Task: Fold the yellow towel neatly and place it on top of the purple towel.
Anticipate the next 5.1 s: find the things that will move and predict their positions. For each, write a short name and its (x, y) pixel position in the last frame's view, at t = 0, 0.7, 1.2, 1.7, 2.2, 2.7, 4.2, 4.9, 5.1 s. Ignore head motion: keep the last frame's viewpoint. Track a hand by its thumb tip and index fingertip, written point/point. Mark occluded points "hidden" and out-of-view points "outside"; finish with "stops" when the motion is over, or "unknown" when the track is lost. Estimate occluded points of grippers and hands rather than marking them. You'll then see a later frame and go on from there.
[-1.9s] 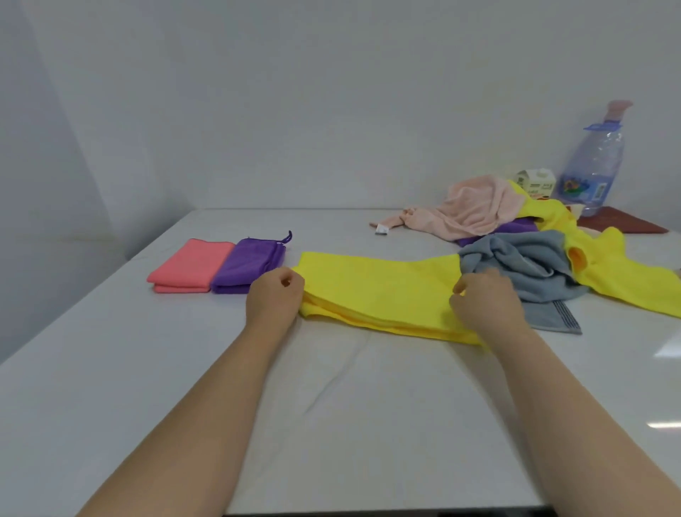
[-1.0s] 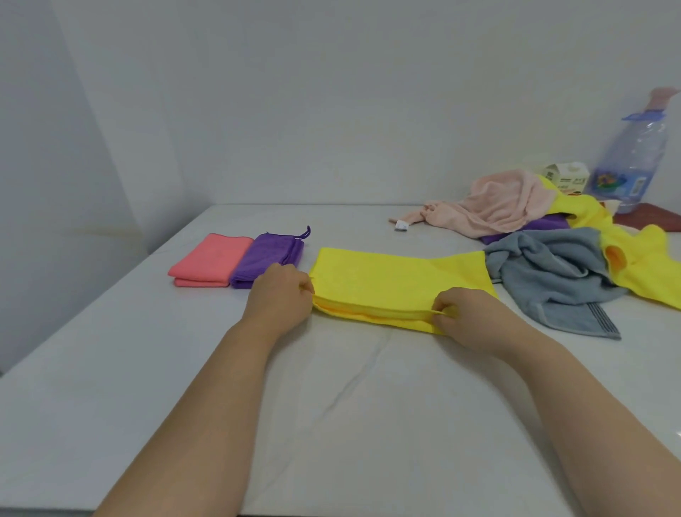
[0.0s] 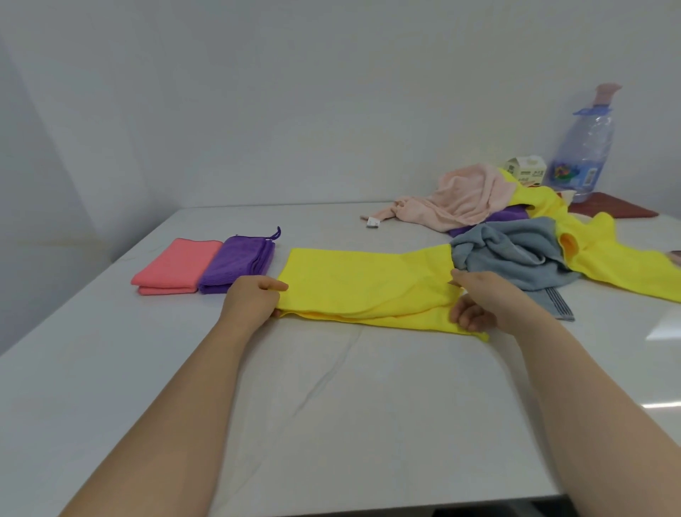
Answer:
yellow towel: (372, 288) (370, 288) (370, 288) (370, 313) (368, 317) (376, 315) (348, 256) (381, 256) (366, 312)
left hand: (265, 298)/(288, 288) (270, 303)/(281, 289) (335, 301)/(332, 281) (337, 273)/(339, 262) (321, 291)/(307, 269) (325, 297)/(324, 274) (346, 128)/(347, 134) (285, 85)/(288, 93) (286, 182)/(282, 177)
right hand: (451, 269)/(448, 288) (447, 312)/(442, 297) (408, 288)/(407, 263) (406, 268)/(400, 268) (410, 284)/(421, 267) (438, 275)/(456, 269) (427, 240)/(448, 230) (449, 80)/(426, 91) (414, 190)/(437, 193)

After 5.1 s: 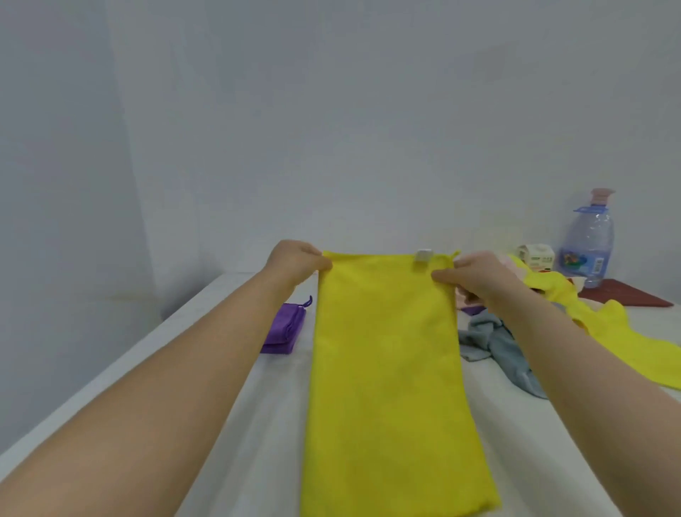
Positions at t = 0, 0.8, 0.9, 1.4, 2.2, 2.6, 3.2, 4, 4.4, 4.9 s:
yellow towel: (389, 378) (387, 357) (389, 365) (391, 372) (397, 373) (379, 374) (385, 378) (388, 377) (383, 379) (396, 379)
left hand: (329, 264)/(326, 259) (332, 299)/(338, 307) (338, 322)/(338, 325) (341, 372)/(352, 368) (370, 372)/(366, 349) (361, 366)/(351, 344) (327, 343)/(332, 342) (319, 325)/(326, 322) (366, 366)/(362, 342) (366, 367)/(367, 342)
right hand: (432, 275)/(451, 279) (429, 303)/(425, 304) (431, 326)/(427, 326) (441, 369)/(437, 372) (453, 375)/(452, 387) (382, 353)/(383, 338) (384, 354)/(385, 336) (383, 359)/(385, 338) (387, 358)/(395, 338) (422, 345)/(431, 338)

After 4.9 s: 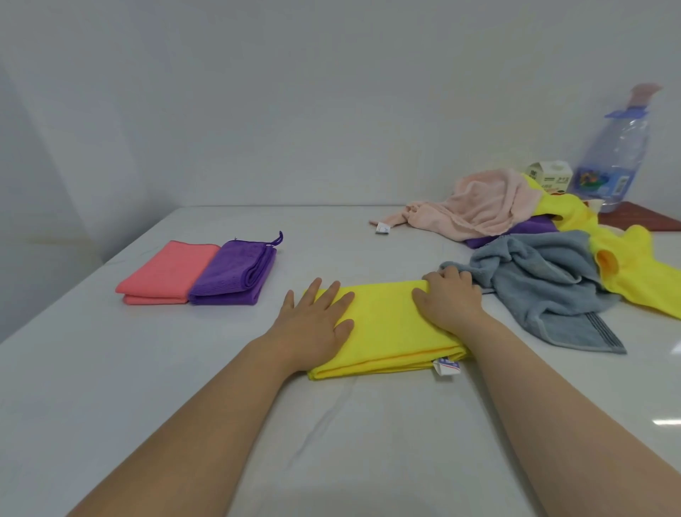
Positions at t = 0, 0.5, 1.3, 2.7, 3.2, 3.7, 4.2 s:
yellow towel: (385, 328) (390, 322) (360, 290) (372, 348) (376, 346) (378, 337) (376, 323)
left hand: (349, 318)/(351, 288) (346, 315)/(346, 268) (357, 209)/(354, 216) (358, 331)/(354, 295) (332, 308)/(315, 273) (335, 304)/(311, 261) (322, 290)/(324, 282)
right hand: (416, 288)/(427, 279) (421, 276)/(418, 269) (424, 268)/(434, 273) (375, 329)/(380, 294) (404, 300)/(427, 295) (408, 307)/(406, 287) (412, 292)/(409, 289)

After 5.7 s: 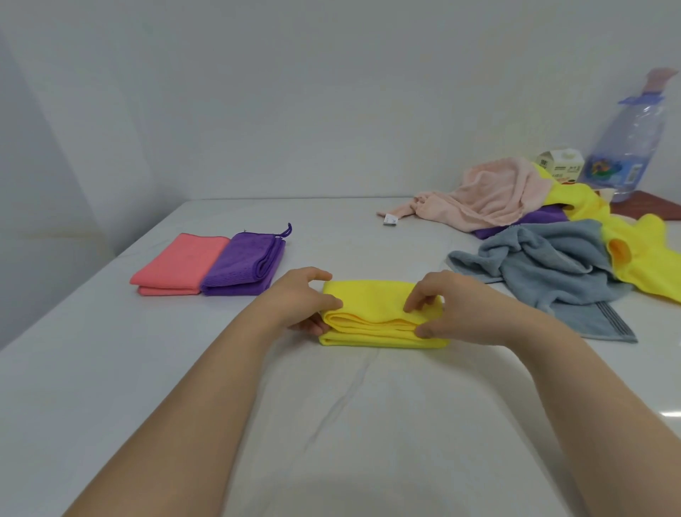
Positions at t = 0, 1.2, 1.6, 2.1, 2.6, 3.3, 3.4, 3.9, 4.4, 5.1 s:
yellow towel: (381, 312) (382, 314) (385, 315) (383, 318) (384, 318) (385, 330) (388, 315) (375, 301) (298, 247) (236, 238)
left hand: (339, 303)/(335, 278) (337, 330)/(348, 327) (363, 284)/(346, 304) (376, 308)/(365, 267) (349, 305)/(335, 273) (372, 311)/(367, 312) (370, 300)/(368, 297) (339, 274)/(331, 265) (222, 276)/(220, 262) (203, 246)/(216, 231)
right hand: (413, 331)/(401, 313) (423, 325)/(416, 320) (412, 331)/(415, 337) (396, 278)/(388, 262) (415, 287)/(419, 285) (405, 287)/(402, 276) (429, 251)/(401, 262) (389, 288)/(381, 276) (311, 230)/(310, 229) (250, 231)/(253, 233)

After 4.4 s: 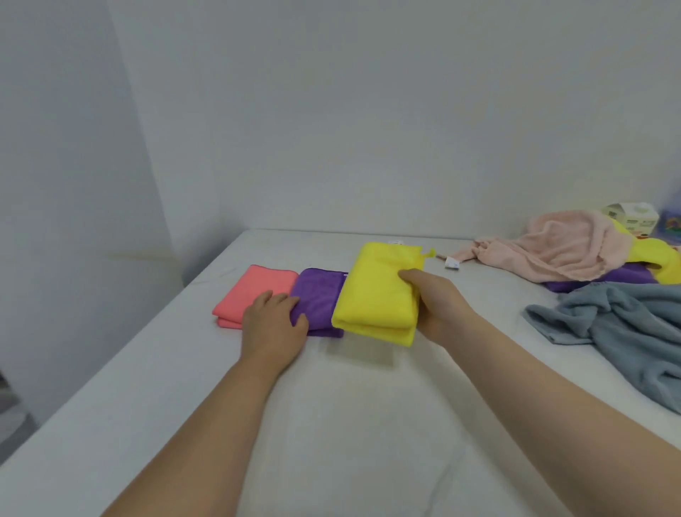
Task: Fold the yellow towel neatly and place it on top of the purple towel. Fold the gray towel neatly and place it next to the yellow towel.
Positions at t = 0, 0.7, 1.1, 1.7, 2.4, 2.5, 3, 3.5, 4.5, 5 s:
yellow towel: (381, 292) (318, 278) (319, 284) stops
gray towel: (630, 330) (630, 330) (630, 330) (630, 330) (630, 330) (611, 328) (506, 316) (457, 320) (412, 364) (410, 368)
left hand: (301, 314)/(293, 298) (291, 285)/(298, 269) (305, 302)/(311, 285) (315, 304)/(312, 287) (462, 346)/(453, 305) (461, 347)/(448, 314) (387, 295)/(383, 275) (449, 301)/(438, 281) (459, 334)/(450, 308) (444, 333)/(435, 359)
right hand: (396, 275)/(390, 273) (325, 270)/(325, 271) (338, 247)/(343, 219) (334, 288)/(342, 272) (539, 339)/(535, 319) (562, 337)/(556, 321) (503, 328)/(515, 349) (476, 356)/(477, 360) (495, 336)/(500, 350) (509, 364)/(515, 375)

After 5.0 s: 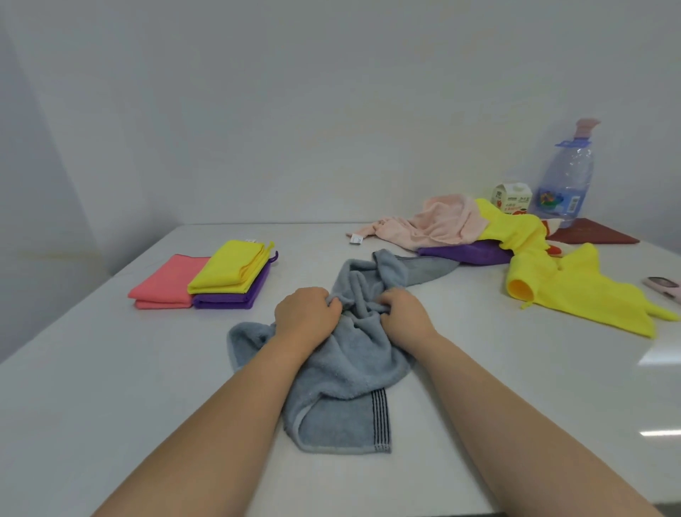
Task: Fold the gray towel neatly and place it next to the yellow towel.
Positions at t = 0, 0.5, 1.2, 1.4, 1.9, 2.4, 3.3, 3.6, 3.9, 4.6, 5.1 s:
gray towel: (349, 343) (341, 356) (340, 374) (342, 379) (336, 383) (363, 376) (344, 348) (353, 354) (379, 338) (372, 310) (366, 323)
left hand: (329, 294)/(320, 314) (337, 325)/(341, 323) (326, 295)/(319, 297) (343, 295)/(333, 284) (324, 300)/(305, 301) (314, 279)/(307, 277) (326, 288)/(318, 275) (333, 319)/(329, 294) (328, 313)/(323, 297) (320, 423)/(324, 424) (344, 418)/(337, 433)
right hand: (383, 314)/(386, 321) (403, 309)/(417, 303) (419, 295)/(439, 283) (391, 314)/(407, 305) (415, 296)/(427, 284) (420, 277)/(418, 271) (355, 289)/(362, 277) (381, 317)/(371, 298) (416, 292)/(407, 275) (434, 379)/(430, 382) (428, 437)/(420, 413)

